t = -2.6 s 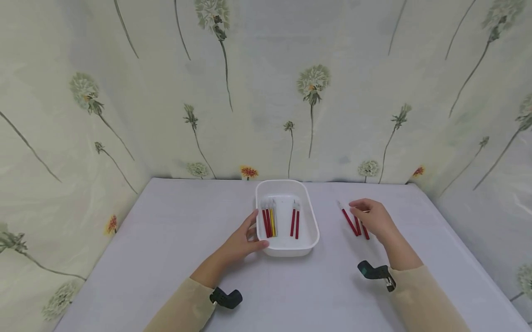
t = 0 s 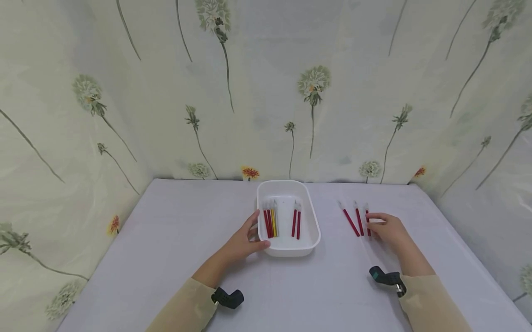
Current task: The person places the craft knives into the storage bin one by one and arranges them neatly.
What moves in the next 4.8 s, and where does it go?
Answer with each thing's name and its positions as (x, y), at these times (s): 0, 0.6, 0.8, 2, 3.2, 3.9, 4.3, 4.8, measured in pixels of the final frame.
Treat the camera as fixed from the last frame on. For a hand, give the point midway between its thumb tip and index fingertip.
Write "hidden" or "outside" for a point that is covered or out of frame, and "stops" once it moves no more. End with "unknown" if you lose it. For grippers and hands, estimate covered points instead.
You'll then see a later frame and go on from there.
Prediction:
red craft knife with clear cap: (367, 219) (363, 217) (358, 213) (313, 206) (286, 208) (283, 211) stops
right hand: (372, 219) (367, 214) (362, 212) (321, 203) (294, 207) (291, 210) stops

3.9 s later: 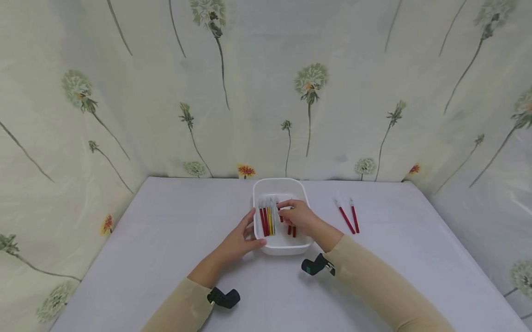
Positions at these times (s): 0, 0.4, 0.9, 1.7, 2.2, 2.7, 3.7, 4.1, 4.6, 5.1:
red craft knife with clear cap: (279, 209) (279, 211) (277, 213) (278, 218) (288, 218) stops
right hand: (287, 208) (287, 210) (285, 211) (286, 212) (287, 207) (300, 202) (344, 204) (358, 208) (360, 213) (359, 216)

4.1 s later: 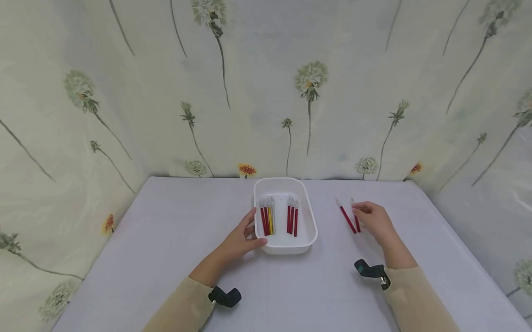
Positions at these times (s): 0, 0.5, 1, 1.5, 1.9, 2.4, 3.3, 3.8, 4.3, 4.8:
red craft knife with clear cap: (356, 216) (355, 215) (356, 215) (357, 215) (359, 214) (356, 211) (336, 199) (314, 200) (291, 205) (283, 210)
right hand: (360, 207) (361, 213) (361, 215) (361, 216) (364, 214) (361, 210) (343, 198) (322, 199) (301, 206) (291, 210)

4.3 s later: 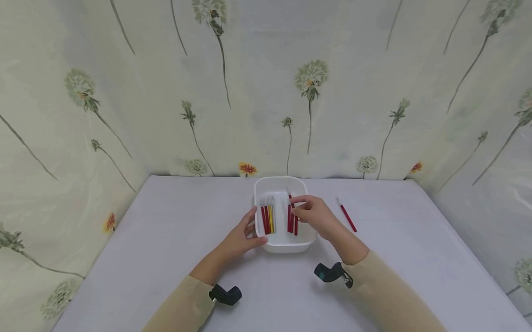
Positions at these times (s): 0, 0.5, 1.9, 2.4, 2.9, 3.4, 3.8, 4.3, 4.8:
red craft knife with clear cap: (292, 204) (283, 209) (278, 214) (278, 215) (285, 217) stops
right hand: (301, 204) (292, 209) (287, 212) (289, 208) (303, 201) (323, 201) (340, 203) (353, 208) (354, 217)

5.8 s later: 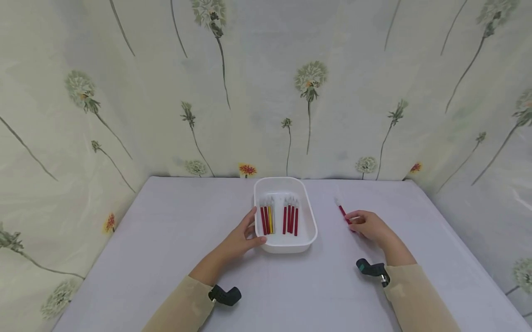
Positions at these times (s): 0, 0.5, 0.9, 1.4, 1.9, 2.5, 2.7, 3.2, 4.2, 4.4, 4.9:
red craft knife with clear cap: (345, 215) (346, 213) (346, 214) (347, 215) (345, 211) (333, 204) (327, 202) (306, 203) (281, 211) stops
right hand: (354, 221) (352, 220) (354, 220) (354, 220) (352, 214) (342, 206) (336, 204) (315, 204) (290, 210) (289, 211) (287, 213)

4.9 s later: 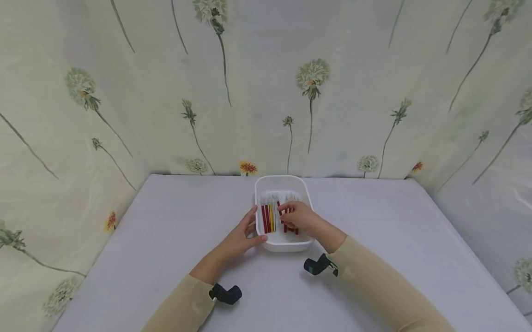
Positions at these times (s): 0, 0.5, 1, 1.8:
right hand: (288, 212) (287, 213) (292, 209) (321, 205)

